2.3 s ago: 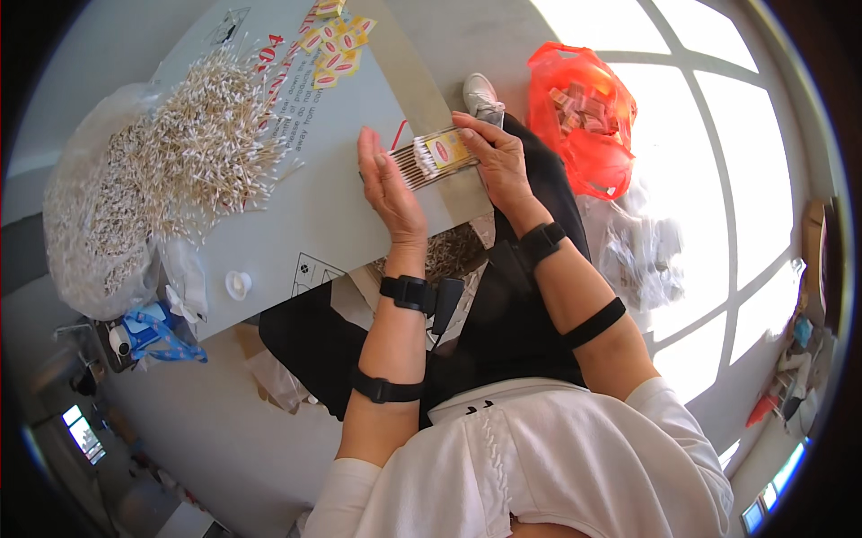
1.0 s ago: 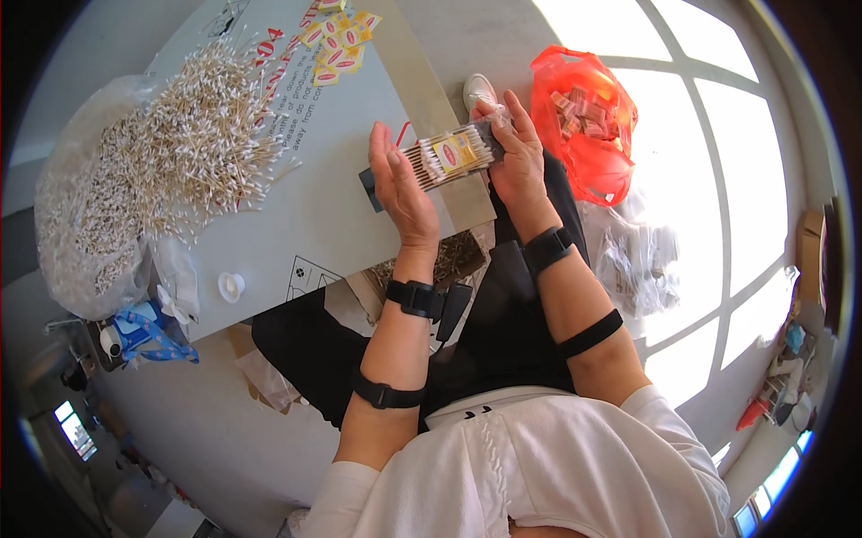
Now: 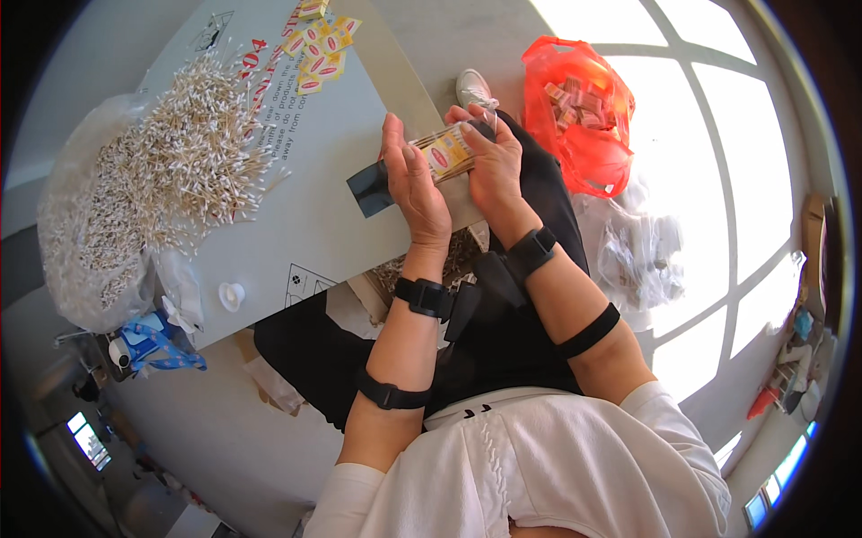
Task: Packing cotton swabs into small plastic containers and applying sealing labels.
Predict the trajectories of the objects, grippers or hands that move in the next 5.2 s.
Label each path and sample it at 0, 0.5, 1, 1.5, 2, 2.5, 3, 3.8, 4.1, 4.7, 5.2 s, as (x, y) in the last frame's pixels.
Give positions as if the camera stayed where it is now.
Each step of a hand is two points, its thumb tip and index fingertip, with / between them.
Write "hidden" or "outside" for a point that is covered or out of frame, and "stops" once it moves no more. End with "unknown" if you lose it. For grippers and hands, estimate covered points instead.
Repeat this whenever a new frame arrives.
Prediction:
bunch of cotton swabs: (431, 156) (432, 158) (432, 159) (433, 158) (432, 162) (442, 154) (453, 150) hidden hidden hidden hidden
left hand: (401, 147)/(390, 119) (389, 153)/(379, 123) (399, 150)/(392, 118) (414, 159)/(385, 129) (390, 159)/(380, 125) (398, 163)/(379, 132) (404, 161)/(374, 136) (334, 206)/(326, 199) (262, 177)/(264, 156) (320, 162)/(315, 155) (328, 192)/(323, 184)
right hand: (463, 122)/(468, 106) (479, 151)/(473, 95) (458, 174)/(428, 131) (462, 172)/(435, 129) (453, 179)/(427, 135) (475, 114)/(462, 137) (496, 114)/(483, 129) (369, 201)/(362, 187) (370, 200)/(369, 193) (370, 201)/(372, 197) (373, 202)/(376, 202)

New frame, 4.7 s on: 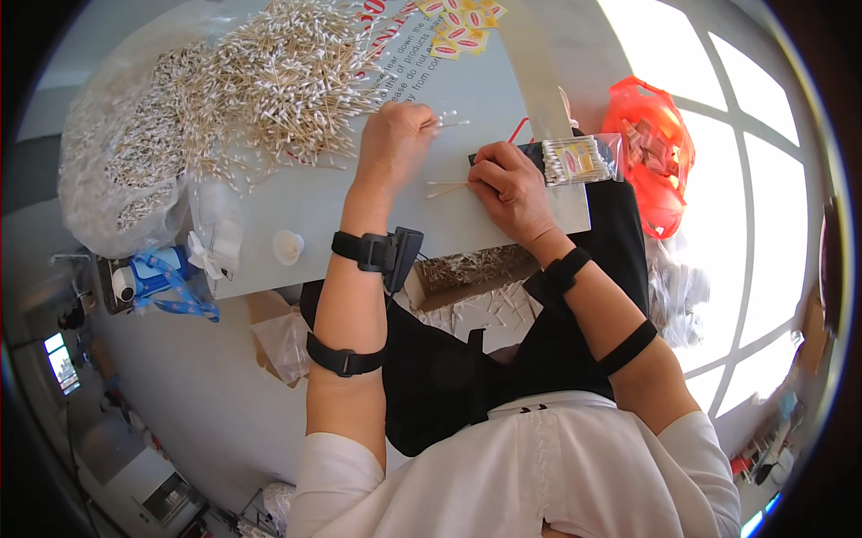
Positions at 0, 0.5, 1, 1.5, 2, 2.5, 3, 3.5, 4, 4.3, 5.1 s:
row of cotton swabs: (448, 187) (450, 171) (452, 173) (457, 175) (462, 178) (455, 179) (452, 179) (455, 177) (457, 180) (467, 180) (470, 176)
left hand: (430, 130)/(427, 121) (428, 163)/(426, 153) (433, 159)/(426, 151) (441, 169)/(437, 161) (448, 173)/(446, 169) (434, 159)/(436, 153) (419, 185)/(420, 177) (427, 163)/(431, 153) (427, 181)/(405, 154) (444, 189)/(434, 169) (450, 180)/(450, 174)
right hand: (477, 184)/(482, 181) (479, 186)/(484, 186) (479, 185)/(483, 188) (481, 185)/(483, 182) (484, 165)/(482, 154) (482, 169)/(480, 163) (480, 166)/(482, 160) (485, 168)/(482, 160) (489, 155)/(486, 127) (505, 162)/(501, 146) (495, 183)/(499, 181)

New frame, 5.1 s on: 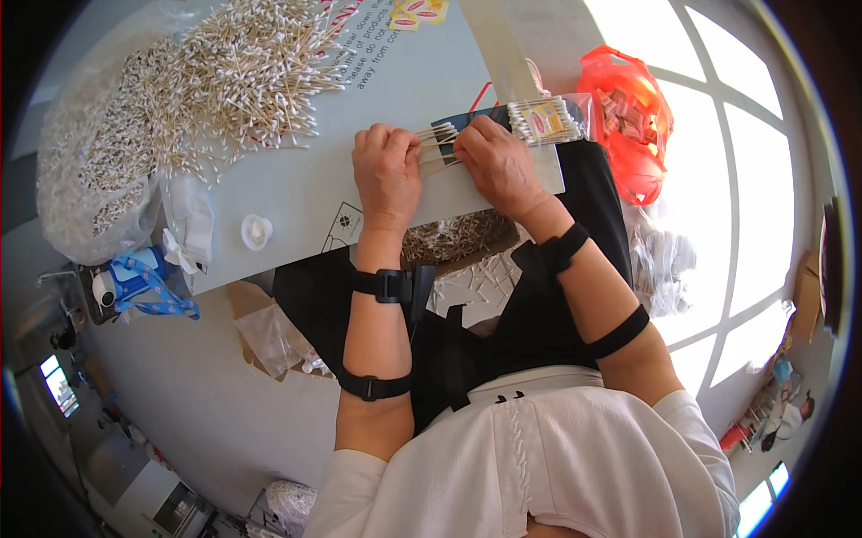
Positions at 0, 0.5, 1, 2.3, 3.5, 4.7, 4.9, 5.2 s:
left hand: (416, 151)/(415, 144) (406, 154)/(410, 145) (408, 154)/(409, 148) (410, 156)/(412, 150) (425, 188)/(424, 187) (390, 125)/(385, 105) (384, 133)/(380, 112) (340, 157)/(335, 149)
right hand: (463, 150)/(466, 148) (462, 140)/(465, 136) (459, 146)/(462, 139) (464, 128)/(464, 124) (470, 157)/(475, 157) (465, 113)/(457, 94) (476, 112)/(464, 94) (503, 148)/(503, 162)

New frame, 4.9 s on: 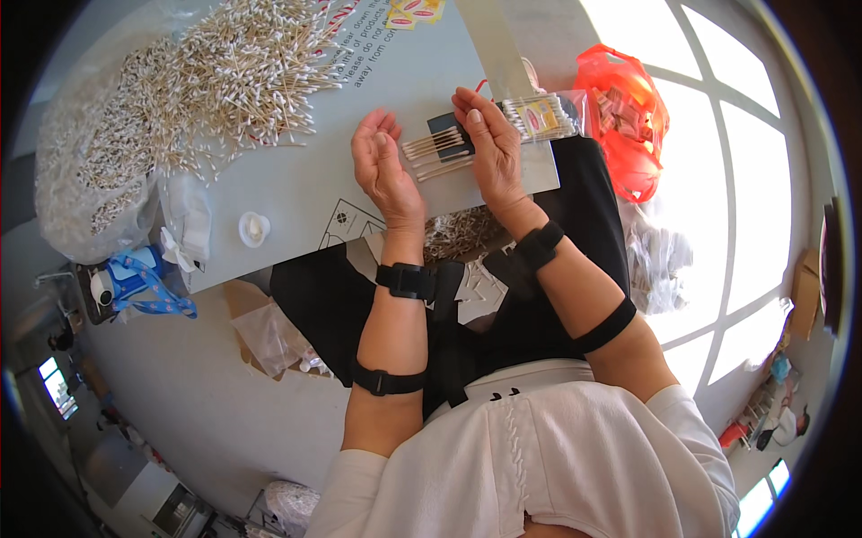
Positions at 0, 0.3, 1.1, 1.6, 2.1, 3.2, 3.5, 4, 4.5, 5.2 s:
left hand: (380, 130)/(376, 110) (337, 155)/(332, 147) (396, 155)/(391, 153) (420, 145)/(419, 142) (410, 142)/(407, 143) (297, 158)/(292, 155) (336, 137)/(332, 134) (302, 134)/(304, 118) (305, 102)/(307, 95) (390, 112)/(387, 97)
right hand: (471, 109)/(459, 92) (498, 145)/(499, 158) (476, 178)/(491, 183) (471, 180)/(486, 184) (468, 180)/(484, 183) (474, 173)/(492, 180) stops

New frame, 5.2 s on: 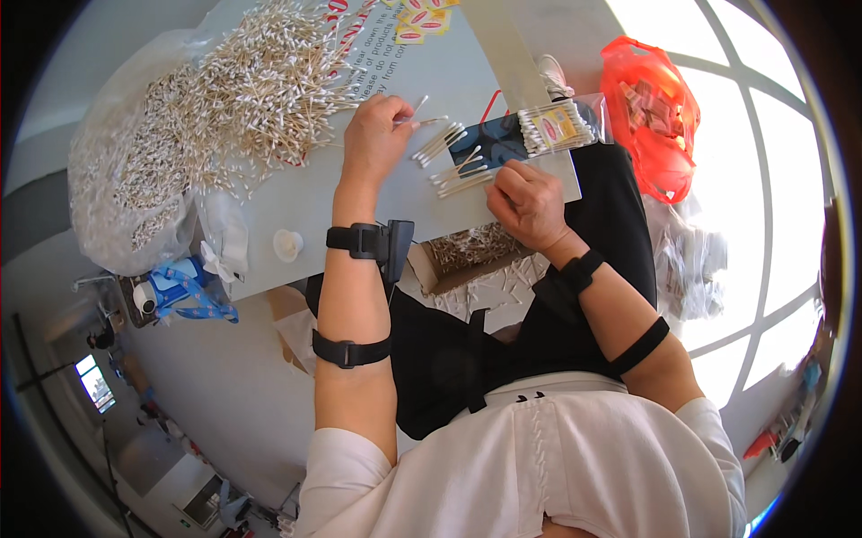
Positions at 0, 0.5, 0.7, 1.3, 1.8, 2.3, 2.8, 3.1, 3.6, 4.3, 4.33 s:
left hand: (411, 127)/(406, 112) (400, 115)/(395, 110) (418, 123)/(411, 120) (407, 114)/(403, 111) (419, 165)/(412, 161) (394, 130)/(389, 122) (400, 136)/(396, 117) (408, 134)/(406, 119) (427, 145)/(422, 127) (412, 139)/(412, 116) (411, 139)/(411, 116)

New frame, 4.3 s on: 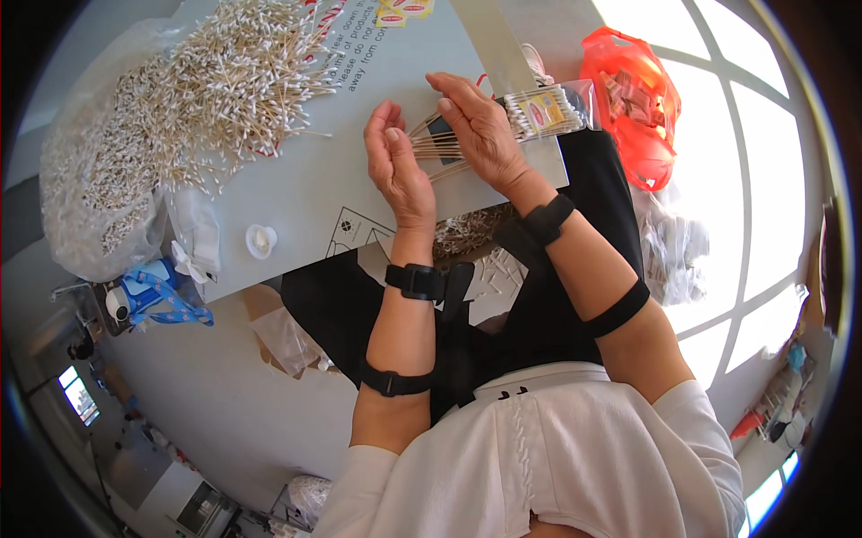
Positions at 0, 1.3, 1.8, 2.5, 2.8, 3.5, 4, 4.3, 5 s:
row of cotton swabs: (436, 144) (445, 145) (455, 141) (445, 148) (445, 148) (445, 148) (445, 148) (445, 148) (449, 140)
single cotton swab: hidden hidden hidden (326, 119) (400, 113) (399, 113) (399, 113) (410, 121) (442, 118)
left hand: (392, 124)/(391, 101) (399, 135)/(376, 105) (474, 180)/(423, 127) (323, 129)/(323, 119) (374, 113)/(371, 104) (323, 83)/(320, 78) (386, 99)/(382, 95) (399, 122)/(395, 119) (415, 115)/(414, 115)
right hand: (447, 100)/(438, 78) (479, 106)/(462, 86) (487, 100)/(462, 84) (489, 99)/(464, 84) (489, 101)/(464, 88) stops

